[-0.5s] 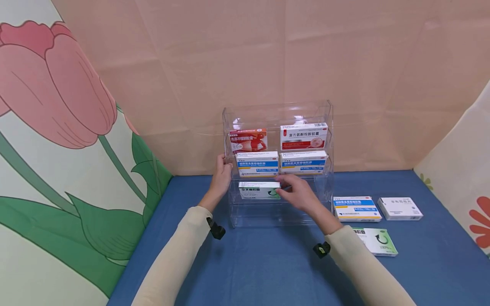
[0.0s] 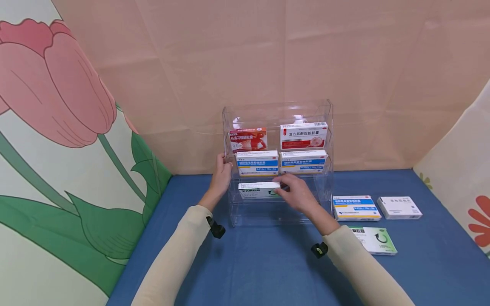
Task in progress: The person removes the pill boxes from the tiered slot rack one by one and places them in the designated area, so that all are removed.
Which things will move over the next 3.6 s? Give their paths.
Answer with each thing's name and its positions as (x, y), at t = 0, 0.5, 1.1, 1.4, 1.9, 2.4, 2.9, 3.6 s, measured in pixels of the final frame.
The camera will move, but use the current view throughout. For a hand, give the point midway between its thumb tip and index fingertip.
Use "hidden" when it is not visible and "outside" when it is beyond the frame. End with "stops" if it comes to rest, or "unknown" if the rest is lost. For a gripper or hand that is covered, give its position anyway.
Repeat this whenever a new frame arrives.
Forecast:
white and green pill box: (260, 190) (263, 184) (280, 190) (289, 194) (306, 198) (325, 202) (343, 208) (372, 218)
right hand: (270, 186) (275, 181) (291, 185) (302, 188) (320, 194) (339, 197) (356, 202) (386, 210)

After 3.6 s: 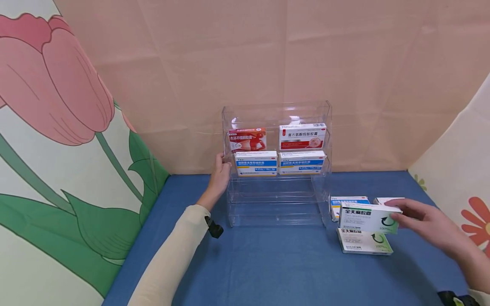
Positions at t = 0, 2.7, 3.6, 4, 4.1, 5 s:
white and green pill box: (369, 218) (418, 234) stops
right hand: (383, 210) (432, 215) (386, 186) (373, 178) (367, 174) (336, 159)

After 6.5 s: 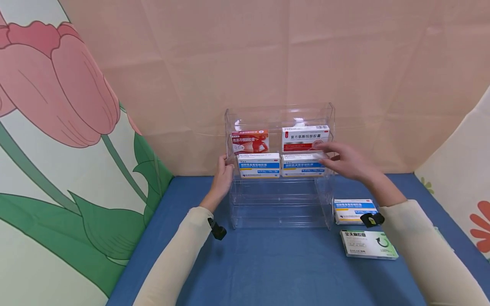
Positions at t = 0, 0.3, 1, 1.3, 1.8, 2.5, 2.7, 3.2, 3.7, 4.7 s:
white, blue and yellow pill box: (305, 164) (305, 166) (305, 165) (306, 163) (307, 157) (307, 170) (303, 181) (291, 205) (281, 221) (265, 247)
right hand: (313, 154) (312, 158) (312, 159) (314, 156) (315, 154) (318, 163) (313, 173) (300, 194) (289, 209) (272, 234)

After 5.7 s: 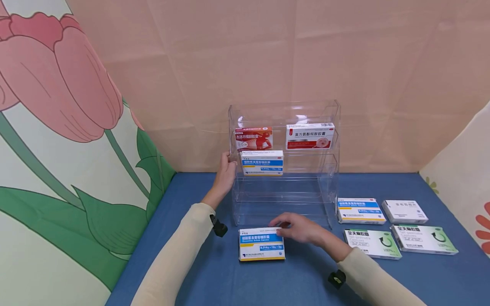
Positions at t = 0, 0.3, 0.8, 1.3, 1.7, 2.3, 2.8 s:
right hand: (270, 229) (274, 224) (278, 202) (280, 186) (282, 174) (283, 160) (281, 157)

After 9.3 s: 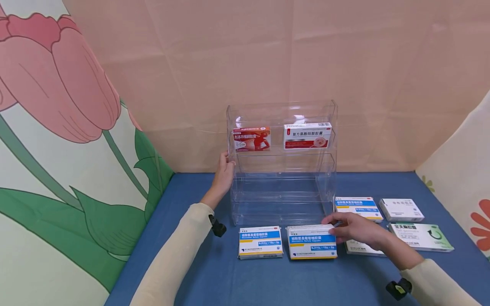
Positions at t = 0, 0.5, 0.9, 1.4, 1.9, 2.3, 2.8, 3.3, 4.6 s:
right hand: (321, 229) (322, 231) (323, 229) (328, 223) (332, 201) (333, 185) (334, 166) (333, 156) (324, 121)

